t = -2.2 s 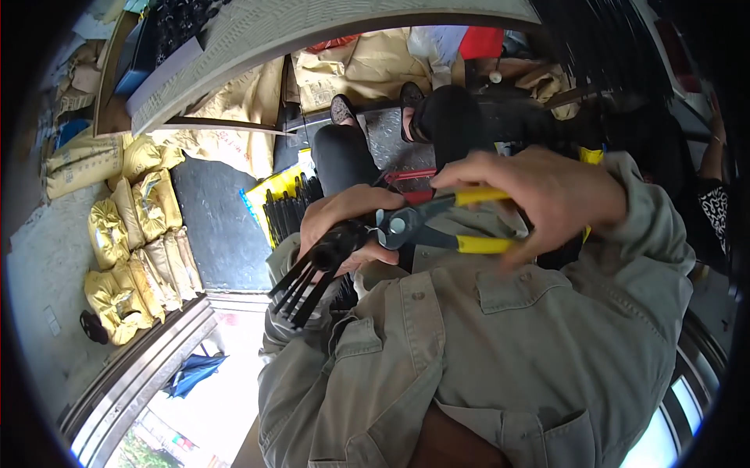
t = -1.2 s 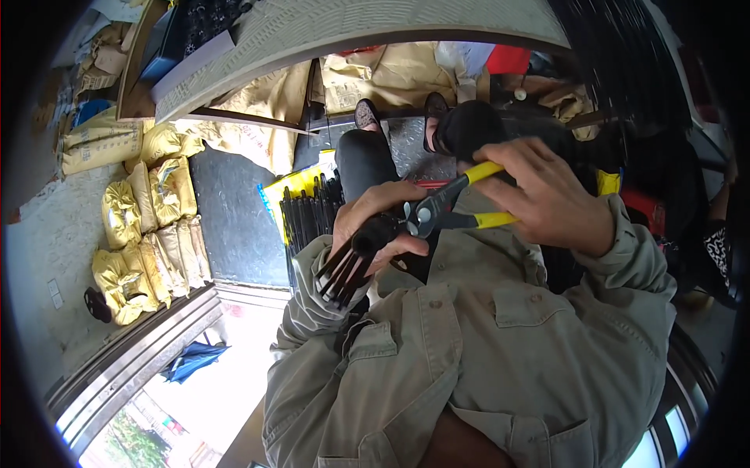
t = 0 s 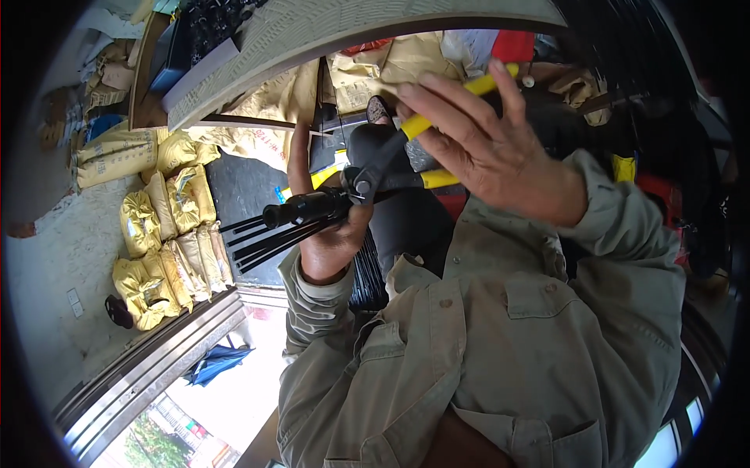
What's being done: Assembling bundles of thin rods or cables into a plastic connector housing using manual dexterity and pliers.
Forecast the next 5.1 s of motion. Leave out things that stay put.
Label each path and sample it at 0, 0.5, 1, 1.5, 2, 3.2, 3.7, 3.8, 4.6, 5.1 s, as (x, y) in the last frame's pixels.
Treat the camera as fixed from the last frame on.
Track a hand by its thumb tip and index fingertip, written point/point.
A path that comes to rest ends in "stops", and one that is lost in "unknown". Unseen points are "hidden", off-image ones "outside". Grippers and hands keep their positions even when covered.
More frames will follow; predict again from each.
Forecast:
yellow-handled end-cutting pliers: (404, 158) (396, 156) (406, 124) (387, 121) (373, 125) (393, 161) (414, 182) (430, 198) (412, 159) (415, 186)
bundle of black umbrella ribs wired to a plastic runner: (307, 220) (309, 229) (306, 220) (296, 218) (299, 226) (291, 214) (300, 214) (310, 223) (307, 189) (314, 134)
left hand: (368, 186)/(300, 131) (376, 191)/(299, 128) (374, 180)/(285, 131) (363, 181)/(278, 135) (364, 192)/(288, 131) (359, 186)/(299, 128) (370, 228)/(360, 162) (375, 232)/(372, 163) (320, 190)/(351, 142) (300, 142)/(368, 126)
right hand: (439, 146)/(414, 123) (427, 176)/(410, 148) (400, 212)/(389, 161) (364, 197)/(372, 173) (404, 153)/(392, 134) (420, 162)/(410, 135) (460, 202)/(428, 151) (462, 193)/(435, 144) (456, 158)/(436, 137) (460, 216)/(455, 241)

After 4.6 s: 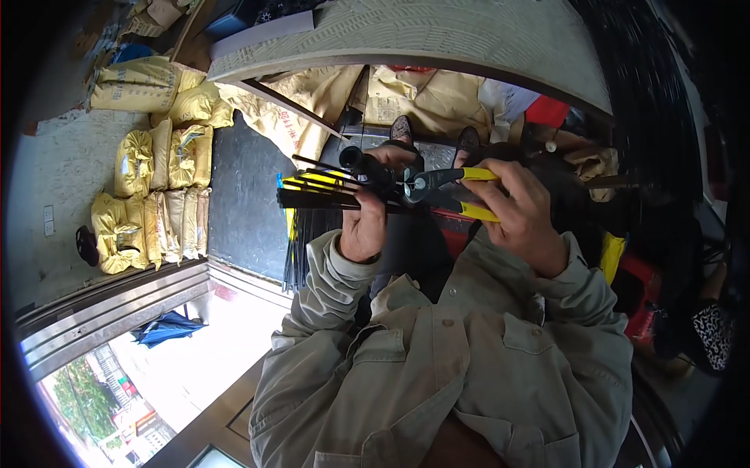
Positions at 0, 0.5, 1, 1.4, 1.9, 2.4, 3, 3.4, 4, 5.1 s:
yellow-handled end-cutting pliers: (451, 191) (457, 216) (460, 180) (449, 186) outside outside (462, 14) (497, 144) (480, 148) (473, 184)
bundle of black umbrella ribs wired to a plastic runner: (355, 187) (383, 139) (352, 151) (341, 160) (347, 151) (333, 154) (334, 149) (381, 211) (382, 230) (359, 200)
left hand: (374, 192)/(405, 158) (374, 142)/(430, 149) (346, 151)/(396, 147) (333, 162)/(387, 156) (335, 149)/(386, 119) (325, 149)/(380, 132) (323, 145)/(388, 131) (390, 209)/(431, 174) (403, 236)/(433, 188) (365, 207)/(404, 171)
right hand: (489, 201)/(479, 178) (493, 253)/(474, 274) (479, 207)/(477, 189) (463, 212)/(463, 189) (478, 10)/(484, 8) outside (436, 67)/(435, 68) (437, 203)/(440, 181) (436, 220)/(441, 196) (510, 180)/(501, 160)

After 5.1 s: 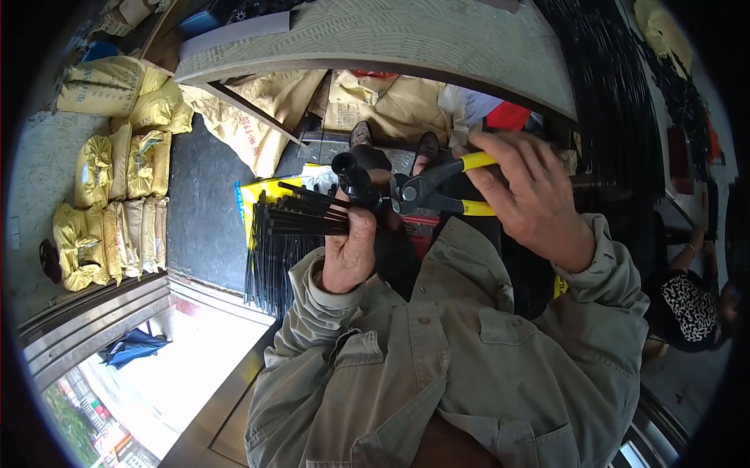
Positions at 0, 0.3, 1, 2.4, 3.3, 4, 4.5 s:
yellow-handled end-cutting pliers: (451, 188) (452, 181) (469, 224) (378, 225) (428, 215) (451, 198) (444, 102)
bundle of black umbrella ribs wired to a plastic runner: (340, 207) (339, 211) (337, 229) (270, 256) (336, 229) (310, 177) (316, 141)
left hand: (351, 215)/(382, 177) (354, 210)/(384, 174) (356, 242)/(403, 198) (320, 319)/(317, 227) (382, 253)/(365, 204) (318, 211)/(383, 171) (349, 156)/(358, 133)
right hand: (487, 183)/(478, 165) (494, 172)/(490, 151) (505, 239)/(485, 220) (410, 209)/(399, 187) (472, 216)/(457, 202) (476, 213)/(455, 204) (466, 136)/(469, 109)

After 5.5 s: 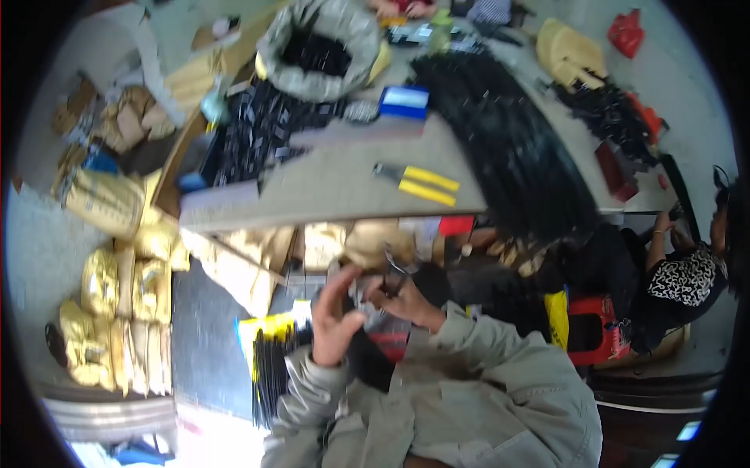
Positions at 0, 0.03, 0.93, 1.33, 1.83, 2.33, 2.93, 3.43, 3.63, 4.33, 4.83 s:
bundle of black umbrella ribs wired to a plastic runner: (393, 275) (381, 280) (334, 292) (305, 272) (315, 269) (376, 245) (381, 247) (384, 246) (380, 247) (376, 263) (336, 299)
small round black plastic cap: hidden hidden hidden hidden (282, 188) (376, 225) (382, 223) (382, 227) (384, 230) (373, 244) (340, 293)
left hand: (369, 316)/(361, 286) (366, 312)/(357, 280) (340, 299)/(337, 282) (315, 284)/(316, 273) (329, 276)/(319, 258) (393, 248)/(378, 229) (397, 249)/(381, 231) (397, 251)/(382, 234) (392, 259)/(376, 236) (375, 265)/(361, 239) (334, 305)/(333, 284)
right hand: (373, 295)/(366, 289) (369, 304)/(363, 299) (346, 303)/(354, 284) (281, 178)/(284, 168) (285, 188)/(282, 180) (387, 229)/(380, 219) (395, 227)/(393, 218) (398, 247)/(394, 222) (395, 242)/(392, 223) (389, 256)/(393, 233) (350, 320)/(365, 297)

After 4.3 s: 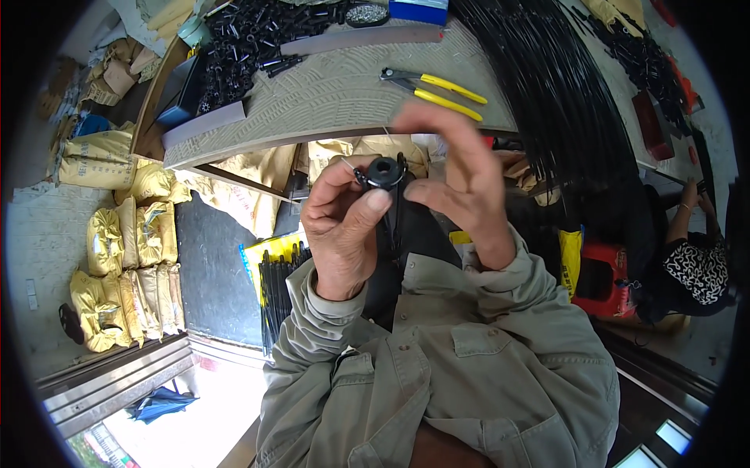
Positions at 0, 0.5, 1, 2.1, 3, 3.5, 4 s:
yellow-handled end-cutting pliers: (431, 90) (431, 90) (431, 90) (431, 90) (421, 84) (299, 200) (369, 217)
bundle of black umbrella ribs wired to a plastic runner: (387, 197) (335, 242) (330, 278) (331, 264) (321, 255) (314, 256) (321, 255)
small round black plastic cap: (383, 171) (340, 234) (340, 276) (310, 267) (316, 247) (312, 252) (317, 249)
left hand: (385, 199)/(367, 165) (331, 254)/(331, 223) (334, 296)/(340, 265) (323, 278)/(310, 241) (308, 272)/(344, 246) (300, 270)/(343, 251) (300, 265)/(342, 242)
right hand: (404, 188)/(411, 158) (352, 268)/(372, 238) (363, 303)/(361, 265) (355, 257)/(344, 243) (421, 89)/(438, 81) (332, 249)/(324, 232) (388, 186)/(375, 178)

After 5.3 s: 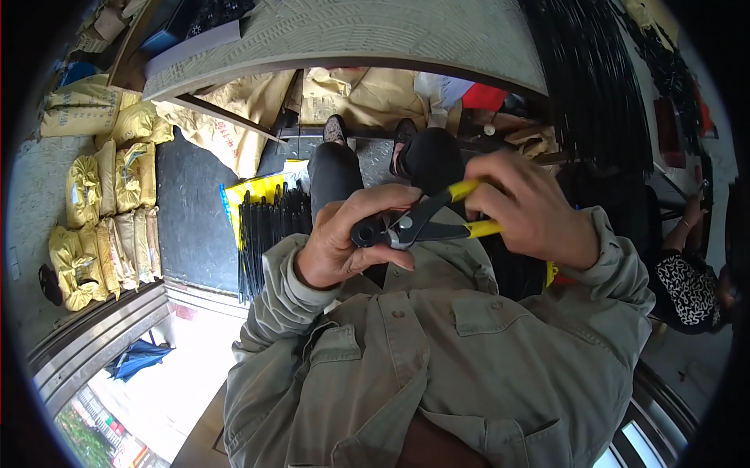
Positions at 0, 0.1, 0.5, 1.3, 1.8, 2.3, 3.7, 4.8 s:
yellow-handled end-cutting pliers: (445, 215) (457, 246) (467, 256) (399, 171) outside outside (415, 257) (342, 201)
bundle of black umbrella ribs wired to a plastic runner: (375, 235) (392, 250) (398, 250) (320, 175) (315, 169) (293, 157) (340, 237) (289, 225)
small round black plastic cap: (366, 233) (381, 249) (390, 248) (313, 173) (310, 167) (289, 155) (334, 233) (284, 223)
left hand: (410, 272)/(409, 200) (406, 287)/(420, 214) (411, 284)/(429, 218) (306, 187)/(333, 141) (293, 180)/(341, 144) (271, 159)/(321, 139) (332, 264)/(353, 192) (268, 245)/(308, 183)
right hand: (485, 212)/(475, 190) (492, 259)/(470, 226) (503, 275)/(472, 231) (395, 182)/(389, 168) outside outside (355, 232)/(355, 215) (427, 152)/(418, 138)

